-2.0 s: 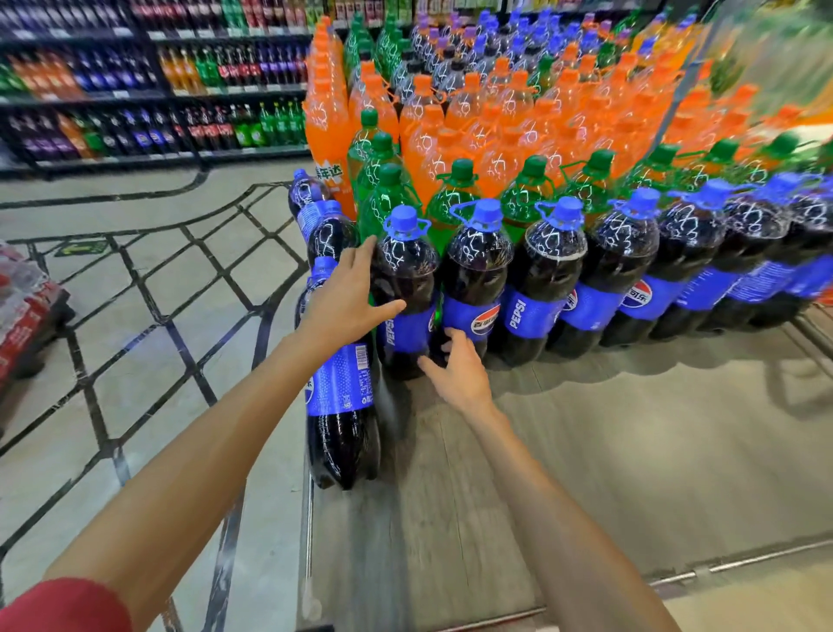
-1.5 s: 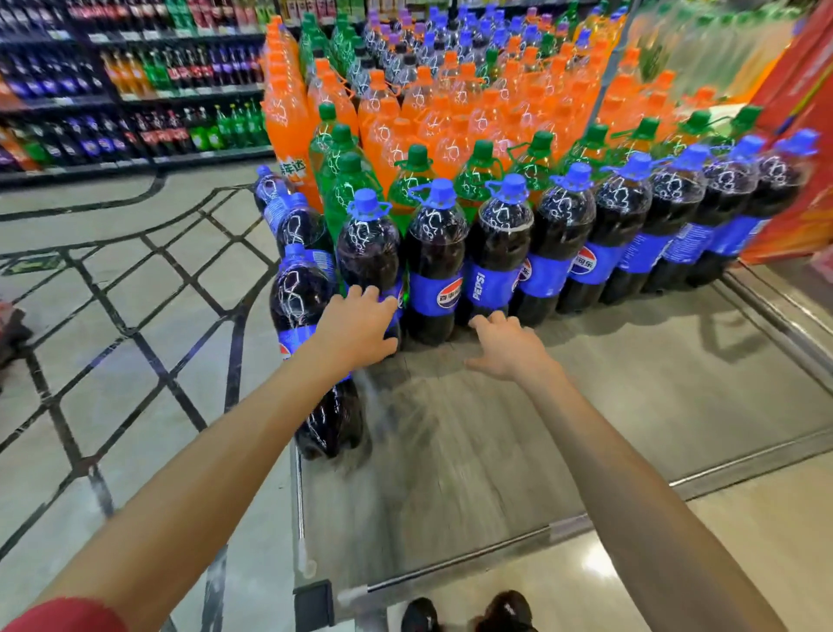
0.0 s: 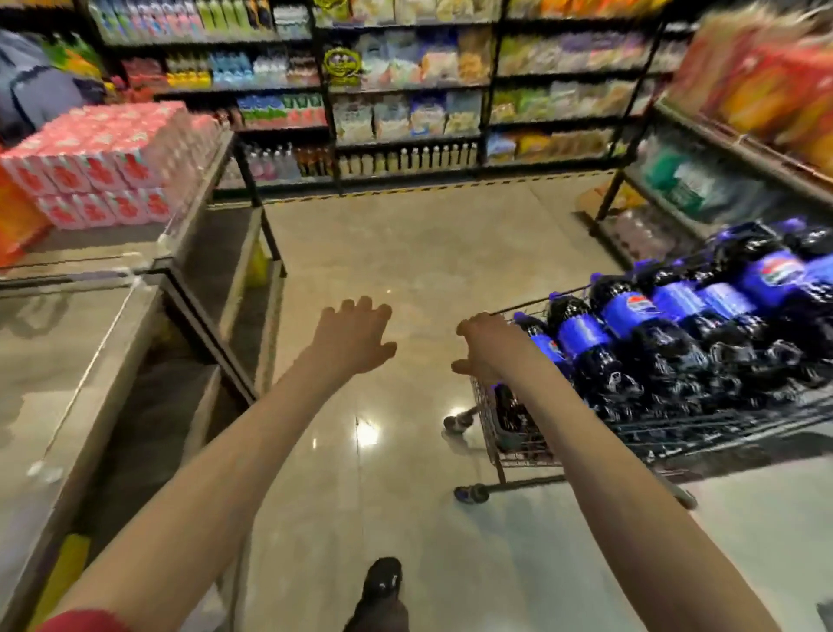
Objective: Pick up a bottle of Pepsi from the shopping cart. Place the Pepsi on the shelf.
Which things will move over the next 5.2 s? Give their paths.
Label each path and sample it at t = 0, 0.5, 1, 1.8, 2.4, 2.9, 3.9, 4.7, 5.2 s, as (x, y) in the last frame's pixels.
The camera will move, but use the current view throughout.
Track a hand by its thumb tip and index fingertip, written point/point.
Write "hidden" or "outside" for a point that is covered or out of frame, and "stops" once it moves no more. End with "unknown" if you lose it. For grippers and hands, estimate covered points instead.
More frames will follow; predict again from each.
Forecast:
large Pepsi bottle: (773, 274) (773, 274) (773, 274) (789, 279) (780, 284) (784, 283) (762, 248) (567, 399) (409, 467)
left hand: (397, 343)/(383, 313) (607, 294)/(597, 270) (741, 275)/(729, 258) (785, 253)/(738, 245) (785, 238)/(714, 250) (787, 240)/(719, 248) (765, 202)/(709, 181) (617, 355)/(529, 349) (442, 431)/(321, 444)
right hand: (451, 366)/(463, 334) (679, 339)/(695, 317) (814, 315)/outside (820, 291)/(829, 280) (812, 290)/(807, 283) (802, 289)/(796, 291) (832, 278)/(784, 261) (624, 473)/(579, 404) (481, 537)/(429, 465)

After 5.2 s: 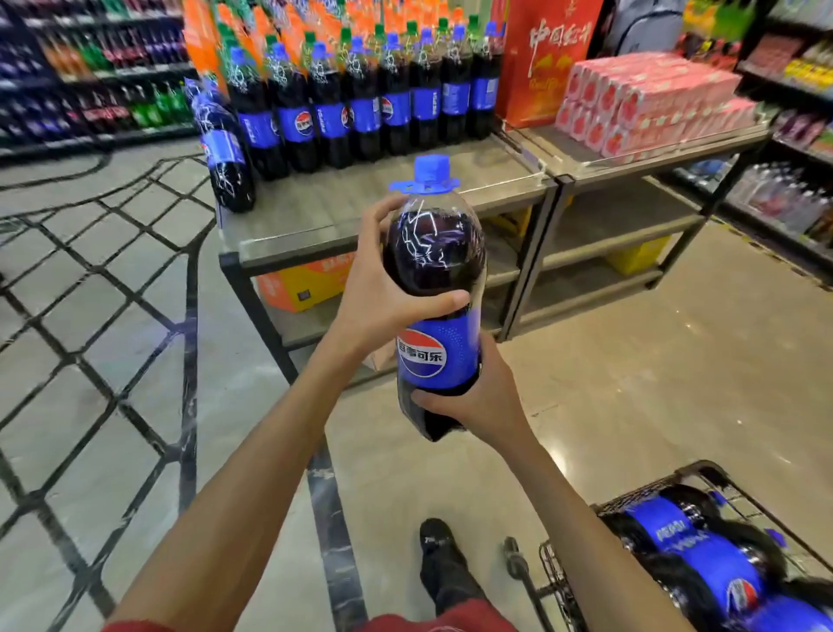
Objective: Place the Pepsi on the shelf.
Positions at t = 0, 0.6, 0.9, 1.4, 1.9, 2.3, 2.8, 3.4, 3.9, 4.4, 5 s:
large Pepsi bottle: (437, 313) (435, 204) (438, 180) (457, 131) (480, 110) (494, 96) (496, 95) (499, 98) (497, 105) stops
left hand: (459, 301)/(409, 208) (450, 177)/(409, 114) (453, 147)/(415, 96) (467, 96)/(442, 54) (495, 73)/(472, 38) (513, 64)/(491, 29) (514, 70)/(495, 34) (517, 75)/(496, 43) (515, 80)/(495, 51) (515, 84)/(493, 54) (497, 83)/(489, 60)
right hand: (412, 394)/(446, 333) (423, 248)/(448, 205) (428, 211)/(451, 179) (444, 152)/(467, 129) (472, 132)/(489, 114) (490, 119)/(503, 100) (492, 114)/(503, 100) (494, 117)/(505, 101) (492, 124)/(502, 107) (492, 126)/(502, 107) (499, 127)/(504, 111)

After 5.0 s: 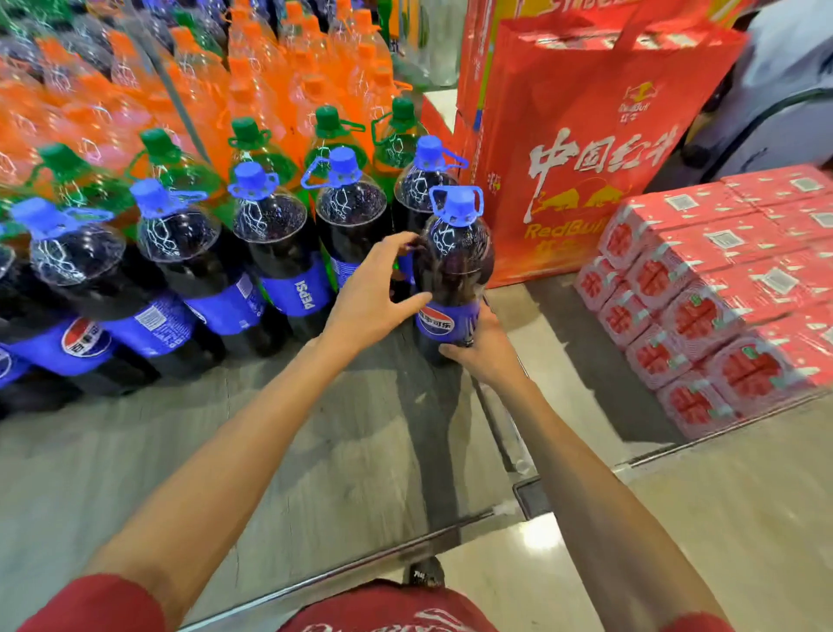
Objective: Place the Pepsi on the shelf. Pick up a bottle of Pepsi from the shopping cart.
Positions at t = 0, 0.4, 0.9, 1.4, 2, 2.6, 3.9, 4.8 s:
left hand: (429, 297)/(414, 237) (395, 363)/(404, 308) (439, 443)/(457, 397) outside unknown
right hand: (443, 352)/(460, 306) (479, 375)/(494, 345) (510, 531)/(560, 504) outside unknown

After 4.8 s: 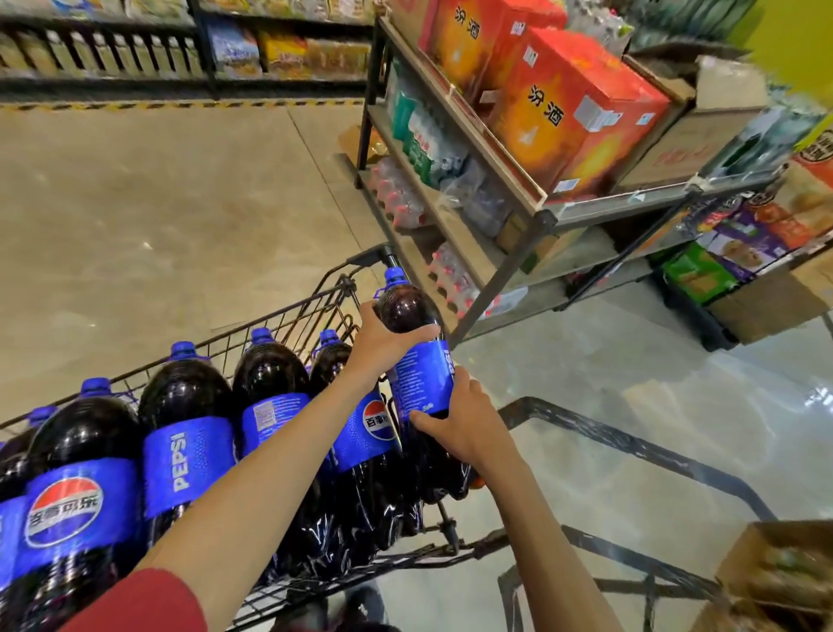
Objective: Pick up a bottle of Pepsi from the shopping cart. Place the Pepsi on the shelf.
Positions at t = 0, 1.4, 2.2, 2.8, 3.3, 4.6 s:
large Pepsi bottle: (423, 378) (400, 535) hidden hidden hidden hidden
left hand: (435, 329)/(388, 308) (416, 495)/(286, 445) unknown
right hand: (408, 413)/(448, 373) (413, 619)/(384, 497) unknown

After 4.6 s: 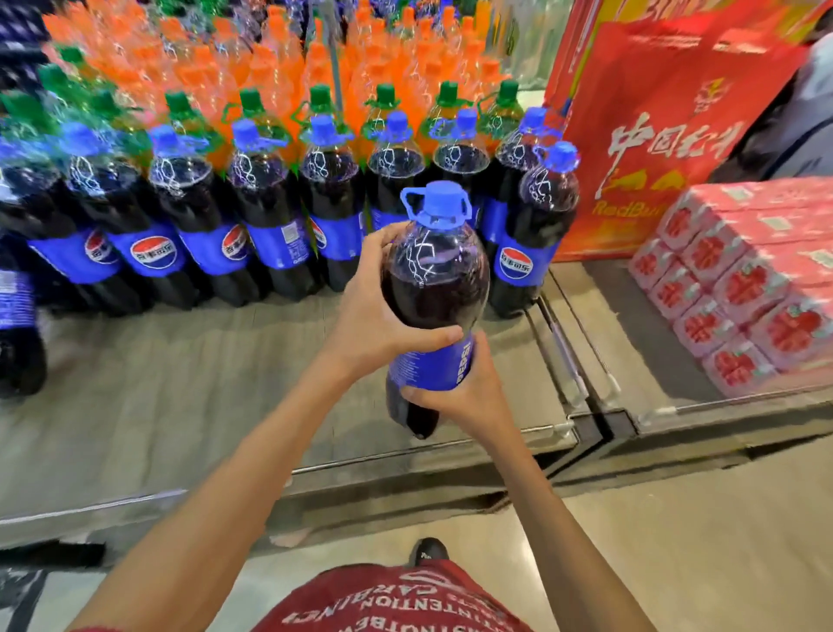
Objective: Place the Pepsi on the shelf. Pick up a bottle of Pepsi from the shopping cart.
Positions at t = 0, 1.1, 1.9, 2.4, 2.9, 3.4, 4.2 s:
large Pepsi bottle: (433, 319) (447, 263) (464, 263) (459, 260) (469, 258) (491, 263) (491, 263)
left hand: (458, 332)/(414, 235) (473, 243)/(445, 183) (479, 247)/(455, 179) (483, 247)/(455, 182) (469, 243)/(449, 185) (418, 300)/(428, 270) outside
right hand: (404, 395)/(449, 350) (440, 289)/(484, 262) (440, 284)/(498, 269) (440, 285)/(496, 269) (459, 293)/(491, 267) (465, 358)/(499, 330) outside

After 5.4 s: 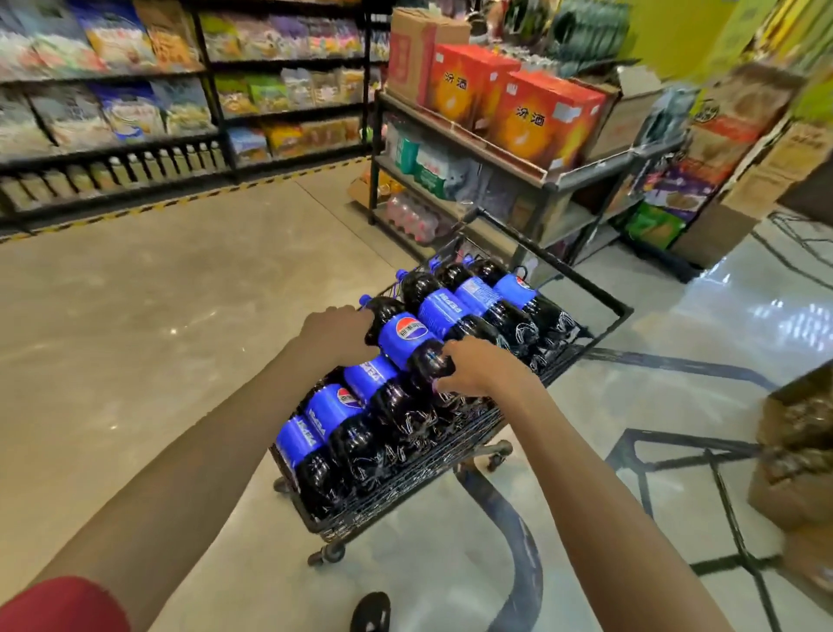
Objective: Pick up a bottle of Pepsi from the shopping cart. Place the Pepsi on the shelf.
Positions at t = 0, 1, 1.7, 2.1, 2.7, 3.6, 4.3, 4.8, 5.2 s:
large Pepsi bottle: (411, 344) (411, 343) (409, 348) (413, 338) (423, 335) (409, 350) outside outside hidden
left hand: (375, 347)/(365, 325) (400, 308)/(364, 313) (403, 304)/(364, 311) (412, 292)/(371, 292) (428, 295)/(382, 275) (417, 310)/(333, 287) outside unknown
right hand: (437, 384)/(450, 356) (423, 357)/(434, 330) (401, 355)/(432, 320) (404, 356)/(436, 317) (418, 364)/(433, 324) (436, 400)/(419, 337) outside outside unknown

